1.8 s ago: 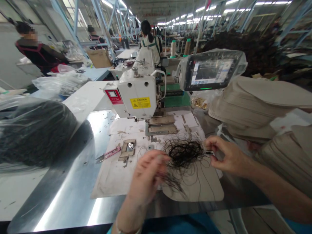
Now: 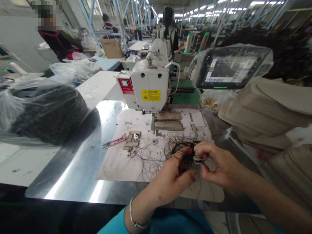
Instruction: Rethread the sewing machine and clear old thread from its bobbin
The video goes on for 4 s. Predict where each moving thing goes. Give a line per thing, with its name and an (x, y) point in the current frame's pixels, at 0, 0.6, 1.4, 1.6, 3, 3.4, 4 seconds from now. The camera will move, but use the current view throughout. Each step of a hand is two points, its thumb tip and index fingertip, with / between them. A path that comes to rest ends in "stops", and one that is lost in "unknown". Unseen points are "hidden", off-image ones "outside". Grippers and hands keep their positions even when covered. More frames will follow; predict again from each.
small metal bobbin: (198, 160) (197, 157) (192, 152) (191, 151) (185, 155) (207, 152) (204, 160)
left hand: (197, 176)/(194, 151) (191, 166)/(192, 161) (180, 158)/(185, 165) (176, 156)/(182, 163) (188, 164)/(187, 158) (124, 135)/(122, 129) (192, 160)/(187, 150)
right hand: (205, 164)/(198, 157) (202, 159)/(194, 151) (198, 154)/(191, 147) (197, 153)/(191, 144) (192, 157)/(186, 147) (210, 157)/(205, 147) (213, 164)/(206, 154)

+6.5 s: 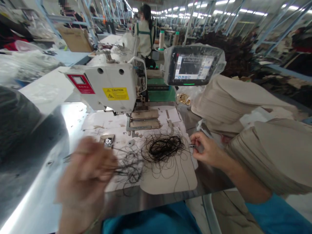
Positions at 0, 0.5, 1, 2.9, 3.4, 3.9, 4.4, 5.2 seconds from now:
small metal bobbin: (192, 146) (184, 150) (194, 136) hidden hidden hidden hidden hidden
tangle of black thread: (165, 147) (165, 147) (165, 147) (164, 119) (140, 128) (160, 123) (165, 129) (160, 120)
right hand: (198, 149)/(193, 142) (191, 153)/(185, 146) (194, 140)/(195, 131) (183, 108)/(185, 110) (141, 124)/(150, 124) (158, 113)/(165, 120) (162, 116)/(168, 122) (157, 107)/(165, 114)

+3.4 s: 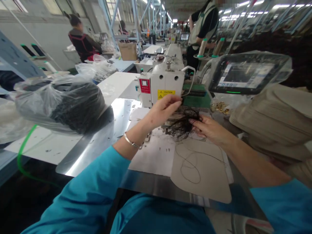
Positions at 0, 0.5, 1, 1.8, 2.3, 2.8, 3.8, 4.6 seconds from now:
tangle of black thread: (183, 125) (198, 125) (204, 132) (197, 123) (198, 124) (202, 117) (232, 84) hidden
left hand: (180, 106)/(181, 105) (173, 134)/(177, 130) (172, 135)/(177, 133) (168, 132)/(170, 128) (172, 137)/(174, 130) (201, 136)/(192, 108) (209, 131)/(215, 141) (66, 205)/(78, 208)
right hand: (187, 121)/(192, 123) (204, 115)/(206, 123) (209, 118)/(209, 126) (197, 110)/(204, 117) (200, 113)/(207, 120) (207, 96)/(211, 107) (245, 89)/(242, 92) (95, 197)/(98, 190)

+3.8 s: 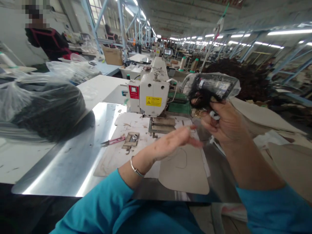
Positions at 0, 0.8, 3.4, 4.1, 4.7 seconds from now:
light sewing thread: hidden hidden (170, 57) (154, 56) (152, 53)
left hand: (189, 131)/(194, 139) (46, 218)/(58, 222) unknown
right hand: (210, 100)/(209, 102) (82, 205)/(83, 199) (184, 58)/(187, 59) (162, 65)/(156, 62) (166, 68)/(157, 62)

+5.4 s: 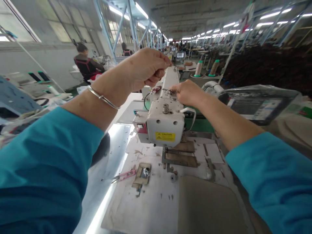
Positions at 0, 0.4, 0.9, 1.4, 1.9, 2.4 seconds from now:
light sewing thread: (174, 73) (183, 77) (218, 67) (180, 92) (194, 87) hidden
left hand: (167, 66)/(171, 67) (181, 72)/(189, 75) (204, 65)/(198, 77) (167, 85)/(164, 87) (177, 81)/(173, 87) unknown
right hand: (179, 93)/(169, 89) (187, 65)/(176, 80) (243, 56)/(226, 52) (194, 97)/(191, 100) (208, 92)/(204, 97) (204, 98)/(200, 102)

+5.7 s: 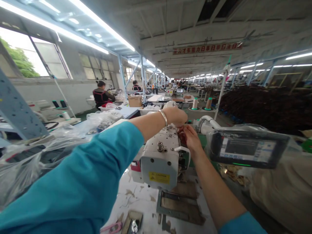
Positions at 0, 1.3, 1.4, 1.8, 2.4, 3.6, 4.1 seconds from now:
pink thread snips: (112, 228) (112, 228) (112, 228) (98, 230) (190, 158) hidden outside

